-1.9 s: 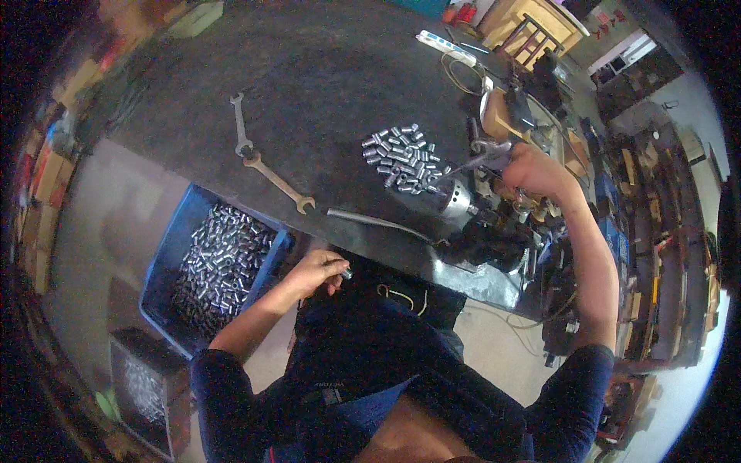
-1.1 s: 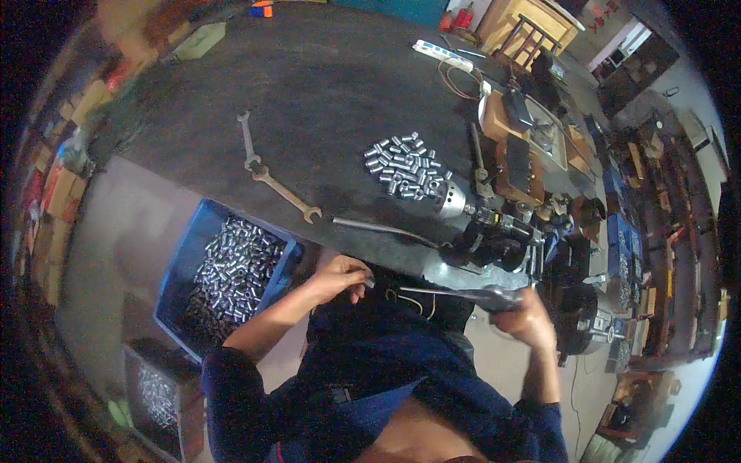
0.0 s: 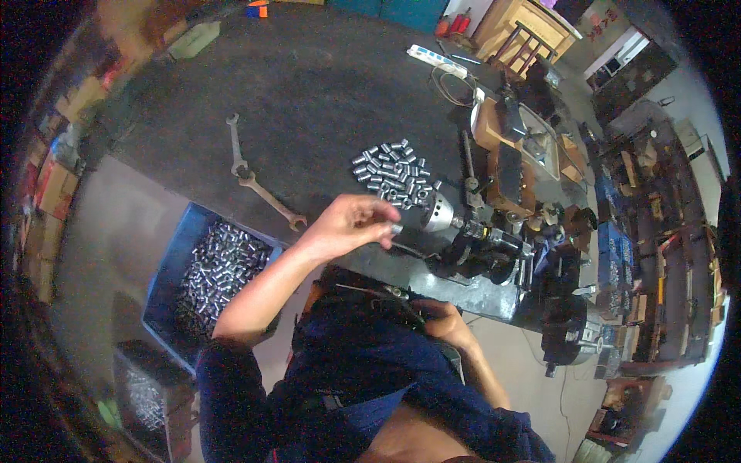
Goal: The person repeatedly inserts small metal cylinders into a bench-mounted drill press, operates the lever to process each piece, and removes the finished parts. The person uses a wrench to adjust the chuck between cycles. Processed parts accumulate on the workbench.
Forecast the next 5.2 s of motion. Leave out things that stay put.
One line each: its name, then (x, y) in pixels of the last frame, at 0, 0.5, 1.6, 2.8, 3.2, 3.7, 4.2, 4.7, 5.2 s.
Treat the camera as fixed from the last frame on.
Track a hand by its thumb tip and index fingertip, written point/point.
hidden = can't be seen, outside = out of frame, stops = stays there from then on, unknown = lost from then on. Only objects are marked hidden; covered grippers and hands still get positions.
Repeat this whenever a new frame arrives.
small metal cylinder: (395, 229) (427, 207) (424, 205) hidden hidden hidden (416, 197) (344, 202) hidden
left hand: (391, 228)/(396, 221) (425, 207)/(425, 210) (424, 206)/(425, 205) (425, 200)/(410, 215) (423, 198)/(407, 213) (422, 197)/(404, 214) (417, 197)/(397, 216) (337, 189)/(327, 216) (284, 226)/(279, 222)
right hand: (428, 325)/(418, 305) (527, 279)/(523, 279) (539, 283)/(536, 287) (527, 277)/(523, 283) (553, 281)/(545, 288) (522, 257)/(515, 256) (568, 251)/(562, 257) (536, 230)/(530, 229) (541, 281)/(531, 288)

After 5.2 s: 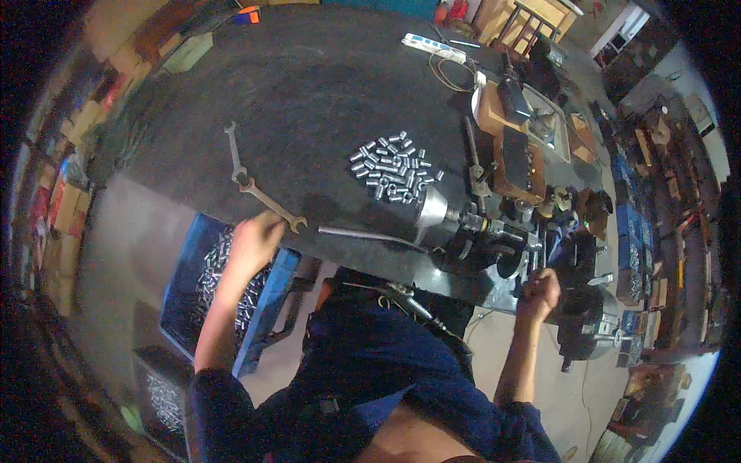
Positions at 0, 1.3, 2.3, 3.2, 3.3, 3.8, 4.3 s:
machine hand crank wheel: (530, 259) (534, 254) (534, 241) (533, 243) (538, 242) (532, 253) (537, 254)
left hand: (284, 228)/(280, 224) (415, 198)/(419, 196) (417, 191)/(405, 202) (419, 190)/(406, 200) (415, 189)/(402, 200) (401, 185)/(386, 203) (249, 242)/(245, 244)
right hand: (553, 272)/(543, 280) (543, 265)/(537, 270) (538, 229)/(531, 230) (540, 234)/(534, 231) (551, 216)/(545, 215) (544, 256)/(538, 245) (575, 267)/(565, 256)

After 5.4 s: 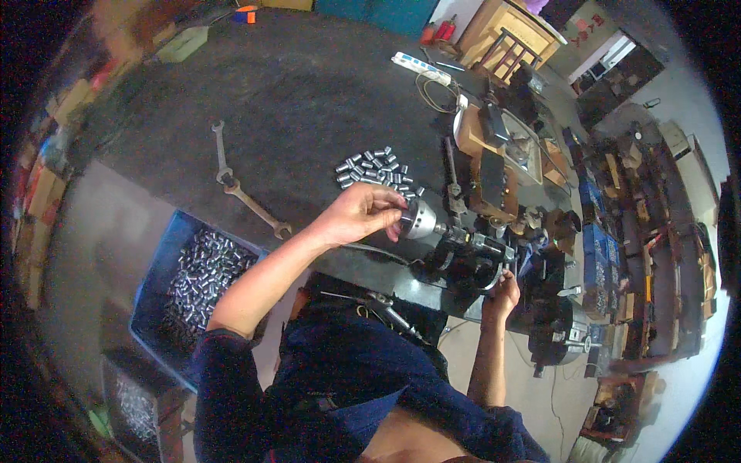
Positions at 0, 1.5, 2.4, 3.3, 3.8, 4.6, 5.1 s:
small metal cylinder: (405, 215) hidden hidden (267, 225) hidden hidden hidden
left hand: (399, 215)/(406, 211) (407, 206)/(390, 221) (396, 201)/(388, 218) (262, 213)/(258, 236) (318, 200)/(314, 196) (392, 211)/(398, 201) (404, 218)/(407, 211)
right hand: (510, 274)/(503, 271) (552, 234)/(542, 233) (542, 279)/(533, 278) (510, 263)/(501, 262) (541, 283)/(532, 285) (509, 274)/(502, 274) (535, 283)/(523, 287)

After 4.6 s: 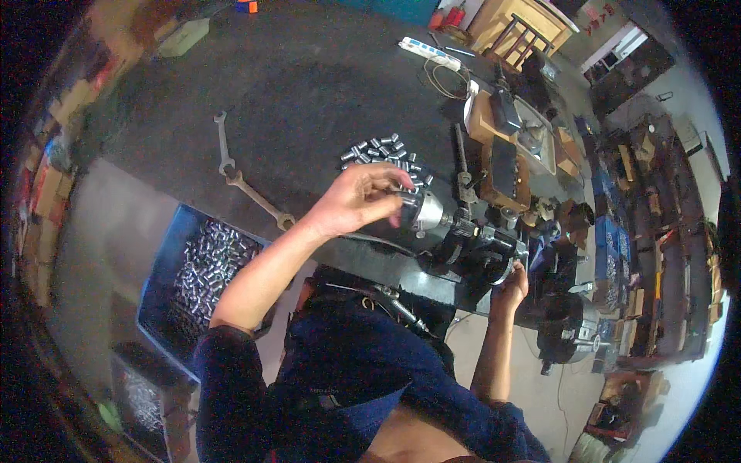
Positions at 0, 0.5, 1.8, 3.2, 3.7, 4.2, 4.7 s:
left hand: (396, 201)/(402, 190) (408, 208)/(412, 200) (414, 195)/(399, 207) (220, 262)/(213, 258) (343, 172)/(345, 161) (401, 201)/(405, 195) (408, 192)/(410, 201)
right hand: (519, 265)/(513, 265) (546, 277)/(533, 280) (532, 215)/(523, 218) (519, 245)/(514, 243) (521, 258)/(511, 259) (520, 263)/(512, 263) (536, 279)/(526, 279)

